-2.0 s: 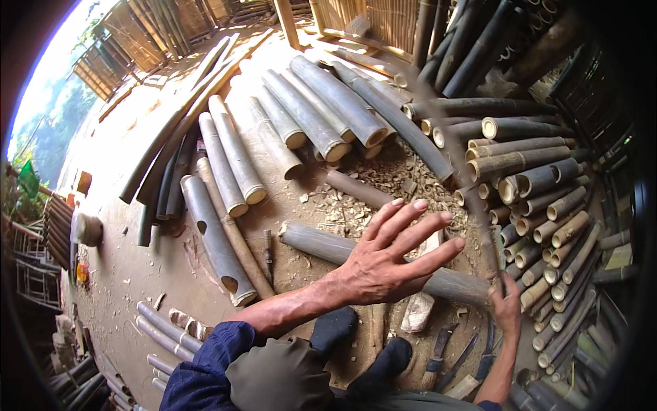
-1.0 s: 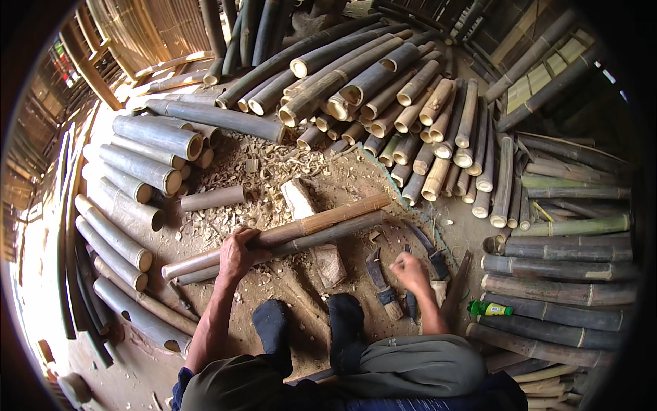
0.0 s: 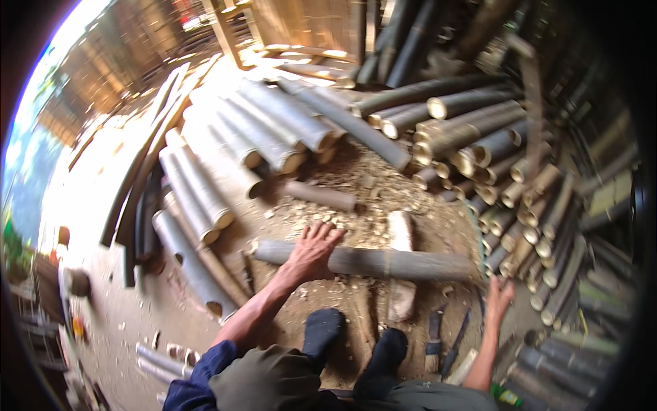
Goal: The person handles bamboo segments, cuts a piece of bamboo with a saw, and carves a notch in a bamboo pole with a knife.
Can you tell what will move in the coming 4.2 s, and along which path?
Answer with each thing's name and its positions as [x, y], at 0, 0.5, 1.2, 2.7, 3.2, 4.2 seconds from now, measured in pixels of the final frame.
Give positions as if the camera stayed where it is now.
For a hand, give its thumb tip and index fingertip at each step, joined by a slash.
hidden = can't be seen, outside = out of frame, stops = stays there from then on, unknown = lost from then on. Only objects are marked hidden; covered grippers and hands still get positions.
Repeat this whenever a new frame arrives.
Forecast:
thin brown split bamboo stick: [533, 128] [550, 216] [535, 231] stops
grey-green bamboo segment: [364, 263] [373, 241] [489, 190] [517, 152] stops
smooth tan-brown bamboo segment: [268, 124] [268, 124] [268, 124] [268, 124] [268, 124] [252, 129]
blue-grey bamboo segment with a closed end: [257, 134] [257, 134] [257, 134] [257, 134] [244, 144] [233, 138]
pale beige bamboo segment: [231, 162] [231, 162] [231, 162] [231, 161] [215, 168] [215, 168]
left hand: [331, 275]/[344, 229] [326, 263]/[324, 238] [414, 272]/[411, 232] [301, 239]/[275, 226] [296, 240]/[272, 228] [295, 240]/[273, 227]
right hand: [494, 277]/[496, 280] [508, 274]/[525, 276] [450, 263]/[459, 243] [250, 199]/[274, 191] [269, 198]/[277, 195] [284, 145]/[296, 150]

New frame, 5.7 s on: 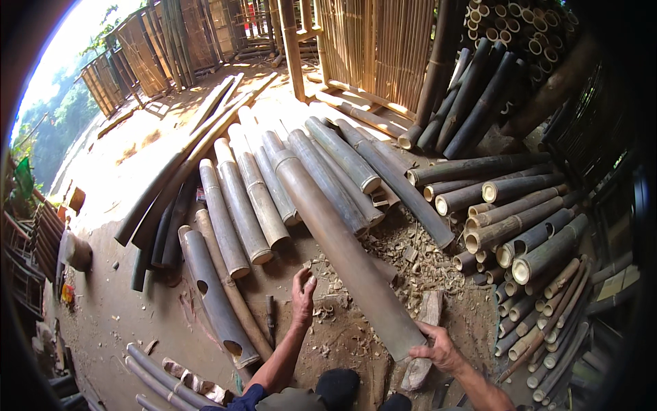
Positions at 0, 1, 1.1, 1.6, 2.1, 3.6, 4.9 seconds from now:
thin brown split bamboo stick: [550, 321] [550, 321] [550, 321] [546, 326] [526, 225] [407, 326] [562, 260]
smooth tan-brown bamboo segment: [344, 252] [402, 320] [390, 326] [387, 330] [378, 326] stops
left hand: [314, 278]/[309, 267] [373, 332]/[389, 304] [366, 337]/[382, 314] [373, 341]/[386, 314] [422, 353]/[450, 324] [376, 328]/[380, 310] [397, 292]/[409, 256]
right hand: [413, 353]/[406, 320] [434, 368]/[437, 360] [445, 371]/[444, 367] [513, 346]/[519, 347] [509, 364]/[519, 348] [387, 405]/[392, 384] [504, 341]/[511, 342]

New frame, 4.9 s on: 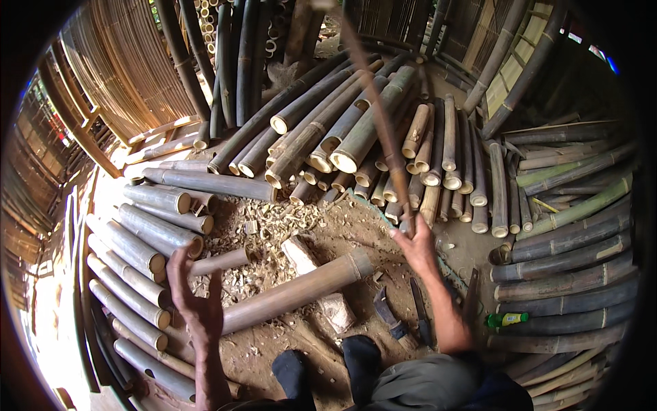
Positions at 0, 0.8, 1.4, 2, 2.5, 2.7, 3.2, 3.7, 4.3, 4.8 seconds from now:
thin brown split bamboo stick: [380, 118] [436, 157] stops
grey-green bamboo segment: [374, 118] [373, 119] [330, 164] [298, 299] [290, 328] [289, 325] [300, 322] [296, 322] [306, 318] [306, 319]
left hand: [217, 275]/[188, 246] [284, 325]/[279, 310] [273, 267]/[282, 258] [227, 361]/[209, 337] [195, 348]/[194, 345] [198, 342]/[194, 338] [200, 349]/[196, 336] [201, 349]/[196, 339] [212, 342]/[198, 336] [204, 332]/[184, 326]
right hand: [390, 229]/[404, 222] [359, 132]/[369, 144] [316, 268]/[314, 222] [426, 197]/[402, 199] [403, 279]/[388, 279] [398, 282]/[385, 277] [387, 296]/[384, 273] [380, 289]/[385, 266] [384, 280]/[390, 266] [395, 264]/[408, 246]

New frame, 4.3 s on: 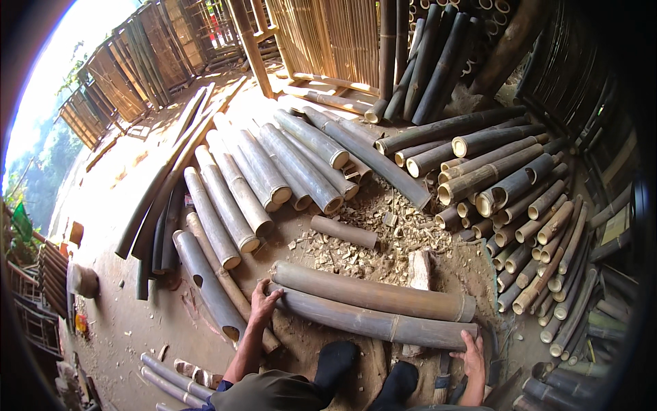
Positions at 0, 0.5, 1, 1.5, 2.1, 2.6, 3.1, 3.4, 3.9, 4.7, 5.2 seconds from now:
grey-green bamboo segment: [375, 323] [376, 323] [338, 318] stops
mottled reddish bamboo segment: hidden hidden hidden [356, 163] [356, 163] [356, 163] [356, 163] [356, 163] [326, 145] [325, 131] [338, 154]
grey bamboo segment with a middle node: hidden hidden [349, 124] [363, 128] [334, 103] [349, 122] stops
long green bamboo segment: [311, 138] [311, 138] [311, 138] [311, 138] [311, 138] [311, 136] [324, 97] [325, 110] [325, 98] stops
left hand: [281, 291]/[270, 278] [284, 280]/[268, 262] [311, 261]/[306, 258] [322, 270]/[315, 265] [313, 270]/[309, 264] [311, 268]/[308, 263] [310, 268]/[308, 263] [311, 268]/[308, 263] [310, 268]/[307, 262] [314, 264]/[309, 260] [312, 262]/[308, 259]
right hand: [465, 333]/[472, 324] [481, 325]/[497, 317] [393, 194]/[399, 187] [384, 146]/[394, 131] [376, 100]/[376, 115] [338, 160]/[355, 140] [387, 88]/[381, 109] [385, 115]/[381, 135] [363, 190]/[375, 171] [384, 142]/[374, 158] [409, 192]/[398, 200]

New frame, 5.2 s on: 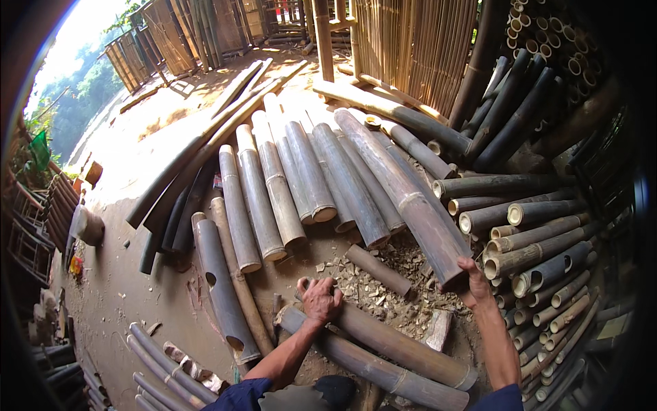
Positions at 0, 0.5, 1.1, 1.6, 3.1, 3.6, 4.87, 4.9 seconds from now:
grey-green bamboo segment: [370, 367] [370, 367] [373, 363] [422, 275] [393, 184] stops
smooth tan-brown bamboo segment: [390, 341] [390, 341] [390, 341] [390, 341] [448, 278] [428, 325] [363, 327] [365, 328]
mottled reddish bamboo segment: [406, 195] [360, 310] [263, 290] [244, 304] [332, 315] [468, 375] stops
left hand: [337, 289]/[334, 284] [288, 251]/[319, 242] [195, 267]/[210, 253] [189, 271]/[209, 262] [344, 321]/[345, 316] [394, 363]/[385, 374] [268, 250]/[269, 251] [268, 249]/[268, 251]
right hand: [463, 258]/[447, 257] [483, 376]/[488, 334] [403, 400]/[417, 370] [447, 336]/[463, 309] [466, 333]/[479, 272] [439, 361]/[451, 313] [354, 348]/[352, 315] [360, 358]/[361, 324]

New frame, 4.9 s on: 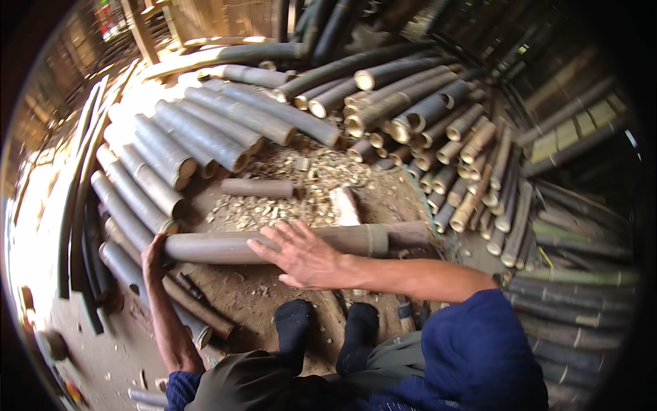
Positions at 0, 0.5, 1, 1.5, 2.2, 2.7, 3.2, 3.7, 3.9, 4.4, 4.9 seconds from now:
smooth tan-brown bamboo segment: [275, 246] [270, 237] [270, 231] [270, 230] [272, 237] [283, 233] [286, 195] [161, 174] [126, 181] [159, 173] [159, 173]
mottled reddish bamboo segment: [404, 235] [404, 235] [404, 235] [404, 235] [404, 235] [404, 235] [404, 235] [404, 235] [404, 235] [310, 242] [330, 246]
hand saw with orange handle: hidden [444, 339] [443, 339] [453, 321] [391, 291] [411, 267] [462, 272] [496, 279] [479, 275] [483, 295] [451, 303]
left hand: [161, 233]/[166, 236] [165, 230]/[169, 233] [169, 232]/[169, 233] [169, 238]/[167, 237] [171, 247]/[166, 241] [182, 236]/[170, 216] [220, 264]/[207, 237] [165, 163]/[170, 169] [137, 173]/[134, 181] [279, 260]/[280, 230] [335, 228]/[324, 201]
right hand: [283, 272]/[256, 238] [433, 337]/[441, 335] [402, 367]/[424, 364] [444, 376]/[446, 366] [403, 349]/[407, 334] [426, 324]/[424, 309] [473, 351]/[468, 333] [489, 364]/[503, 335] [480, 354]/[491, 331] [486, 357]/[505, 333] [465, 369]/[460, 351]

